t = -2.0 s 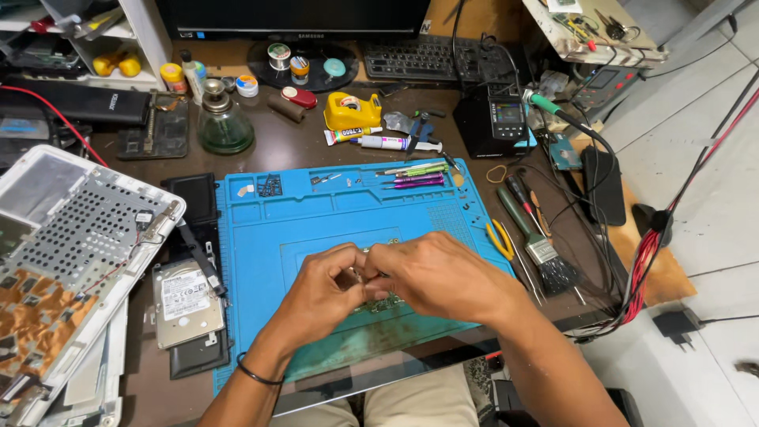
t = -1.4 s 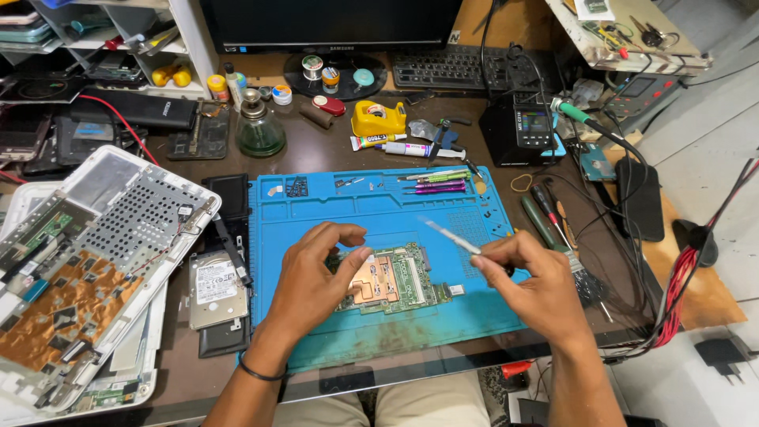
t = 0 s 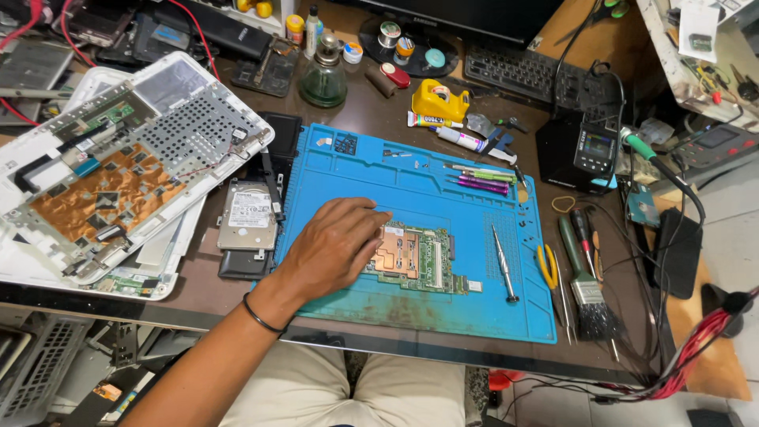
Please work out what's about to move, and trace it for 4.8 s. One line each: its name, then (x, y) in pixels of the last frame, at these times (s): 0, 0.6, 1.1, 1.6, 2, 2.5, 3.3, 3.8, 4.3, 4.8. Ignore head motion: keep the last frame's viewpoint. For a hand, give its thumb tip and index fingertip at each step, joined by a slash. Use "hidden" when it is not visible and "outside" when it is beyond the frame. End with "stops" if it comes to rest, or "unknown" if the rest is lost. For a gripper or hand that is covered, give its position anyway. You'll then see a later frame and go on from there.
green motherboard with copper shield: (406, 256) (406, 256) (406, 256) (421, 257) (419, 256) (419, 258) (417, 256) (421, 255) (422, 255) (415, 258)
small brown toothbrush-like brush: (595, 247) (595, 247) (595, 247) (595, 247) (595, 247) (595, 247) (595, 247) (595, 247) (595, 247) (564, 244)
left hand: (382, 247)/(390, 228) (381, 251)/(389, 231) (389, 283)/(387, 226) (389, 294)/(408, 227) (387, 260)/(403, 213) (388, 261)/(405, 214) (383, 259)/(402, 221) (385, 258)/(402, 221) (386, 259)/(402, 224) (381, 265)/(394, 204)

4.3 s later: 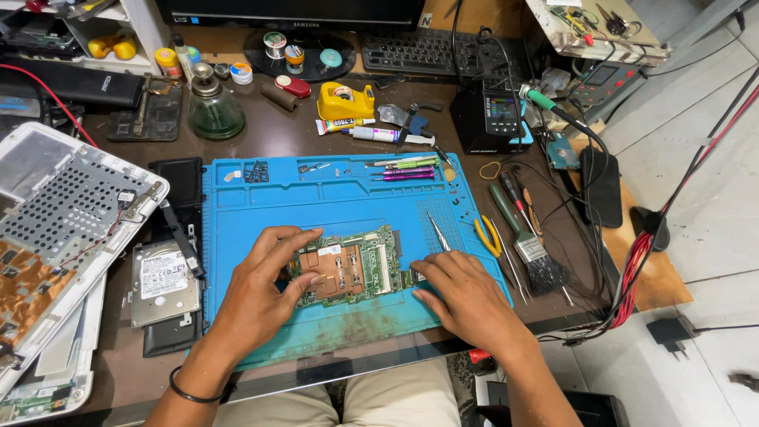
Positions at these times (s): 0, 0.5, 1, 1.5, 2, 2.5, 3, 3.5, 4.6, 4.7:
small brown toothbrush-like brush: (531, 210) (493, 215) (441, 223) (372, 257) (379, 253) (383, 254) (357, 313) (351, 274) (379, 276) (365, 296)
left hand: (317, 281)/(322, 241) (314, 287)/(308, 223) (321, 280)/(309, 224) (315, 282)/(290, 210) (317, 281)/(311, 256) (317, 280)/(313, 256) (317, 279)/(316, 254) (303, 265)/(317, 244) (298, 263)/(312, 247) (298, 263)/(313, 249)
right hand: (416, 300)/(415, 275) (527, 204)/(533, 195) (457, 243)/(448, 214) (391, 268)/(388, 268) (398, 271)/(395, 266) (400, 273)/(400, 268) (372, 320)/(380, 325) (373, 283)/(371, 278) (394, 286)/(384, 281) (383, 306)/(383, 303)

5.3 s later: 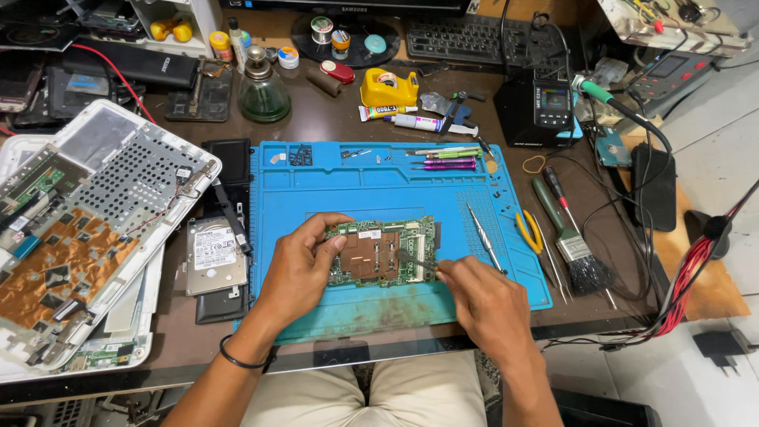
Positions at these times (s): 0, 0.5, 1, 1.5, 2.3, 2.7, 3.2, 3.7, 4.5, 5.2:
small brown toothbrush-like brush: (434, 268) (439, 254) (457, 265) (465, 284) (461, 285) (458, 293) (451, 301) (397, 299) (387, 294) (374, 295)
right hand: (444, 282)/(441, 280) (450, 267)/(447, 261) (469, 278)/(463, 279) (476, 293)/(473, 296) (473, 293)/(467, 296) (472, 299)/(465, 302) (467, 311)/(465, 313) (413, 311)/(408, 305) (404, 307)/(400, 302) (391, 307)/(386, 302)

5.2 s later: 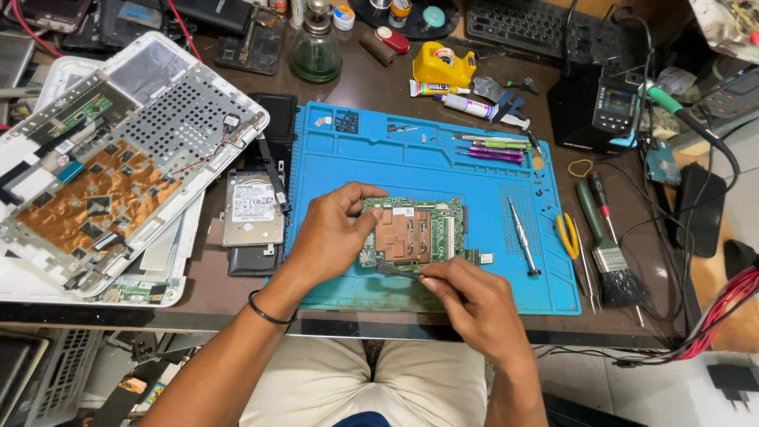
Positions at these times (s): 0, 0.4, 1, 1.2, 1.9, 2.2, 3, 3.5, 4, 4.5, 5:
green motherboard with copper shield: (409, 234) (414, 234) (415, 233) (416, 234) (411, 233) (412, 237) (413, 238) (413, 237) (414, 244) (418, 249) (412, 251)
small brown toothbrush-like brush: (414, 274) (405, 239) (401, 240) (405, 264) (402, 254) (460, 238) (519, 265) (531, 261) (514, 286) (494, 287) (489, 276)
left hand: (381, 217)/(389, 204) (376, 218)/(390, 210) (371, 211)/(388, 207) (372, 208)/(390, 213) (365, 209)/(386, 216) (390, 228)/(387, 214) (386, 230)/(382, 215) (386, 230)/(382, 216) (384, 237)/(388, 217) (394, 279)/(379, 222) (388, 303)/(383, 225)
right hand: (430, 288)/(424, 283) (418, 257)/(412, 253) (416, 255)/(410, 252) (421, 273)/(417, 268) (419, 270)/(417, 268) (476, 258)/(473, 257) (530, 282)/(526, 278) (539, 279)/(537, 275) (523, 322)/(521, 295) (506, 336)/(502, 294) (501, 320)/(494, 282)

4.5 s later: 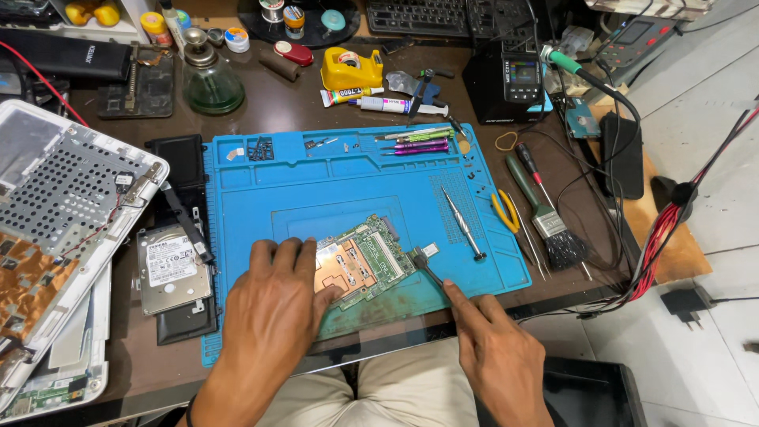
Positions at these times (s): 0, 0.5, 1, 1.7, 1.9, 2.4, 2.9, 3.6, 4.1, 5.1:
small brown toothbrush-like brush: (441, 282) (433, 274) (441, 285) (435, 274) (443, 286) (420, 257) (402, 247) (400, 240) (414, 254) (495, 234)
left hand: (339, 301)/(310, 248) (340, 325)/(317, 248) (339, 325)/(320, 254) (340, 326)/(319, 254) (341, 323)/(319, 254) (341, 324)/(318, 257) (342, 323)/(319, 254) (343, 321)/(318, 254) (344, 321)/(317, 254) (340, 322)/(324, 237)
right hand: (462, 327)/(450, 287) (454, 314)/(439, 278) (460, 326)/(449, 292) (456, 310)/(443, 278) (465, 325)/(453, 291) (437, 300)/(429, 266) (427, 283)/(413, 254) (427, 274)/(412, 246) (445, 289)/(424, 261) (512, 268)/(515, 235)

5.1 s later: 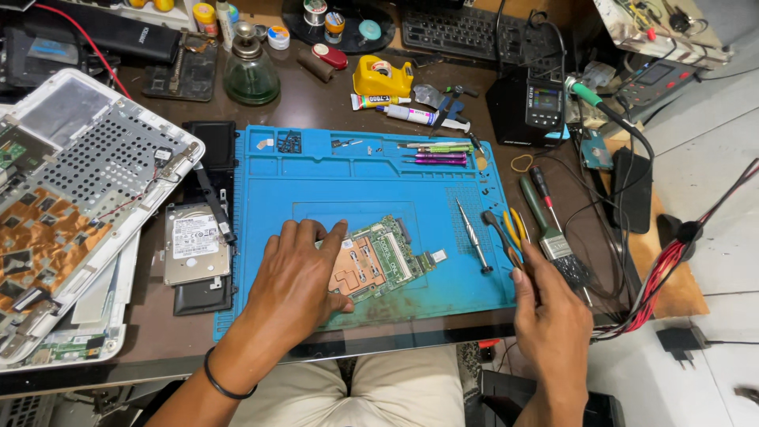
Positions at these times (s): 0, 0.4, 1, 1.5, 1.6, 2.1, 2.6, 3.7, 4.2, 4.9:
green motherboard with copper shield: (365, 261) (386, 265) (374, 196) (369, 209) (375, 218) (372, 252) (360, 258) stops
small brown toothbrush-like brush: (509, 247) (516, 272) (458, 263) (538, 283) (482, 285) (544, 286) (377, 306) (351, 300) (354, 281) (447, 279)
black ribbon cable strip: (215, 203) (215, 203) (215, 203) (215, 203) (215, 203) (215, 203) (215, 203) (215, 203) (215, 203) (303, 212)
left hand: (349, 314)/(344, 230) (364, 276)/(378, 246) (327, 222)/(330, 218) (325, 228)/(340, 225) (332, 238)/(351, 233) (330, 305)/(358, 287) (336, 323)/(318, 265) (344, 324)/(321, 268) (345, 324)/(320, 267) (236, 234)/(221, 220)
right hand: (522, 281)/(527, 250) (521, 301)/(527, 286) (473, 283)/(466, 267) (561, 311)/(547, 290) (502, 308)/(487, 291) (562, 320)/(559, 296) (405, 341)/(384, 308) (383, 327)/(361, 304) (388, 312)/(362, 283) (456, 308)/(456, 282)

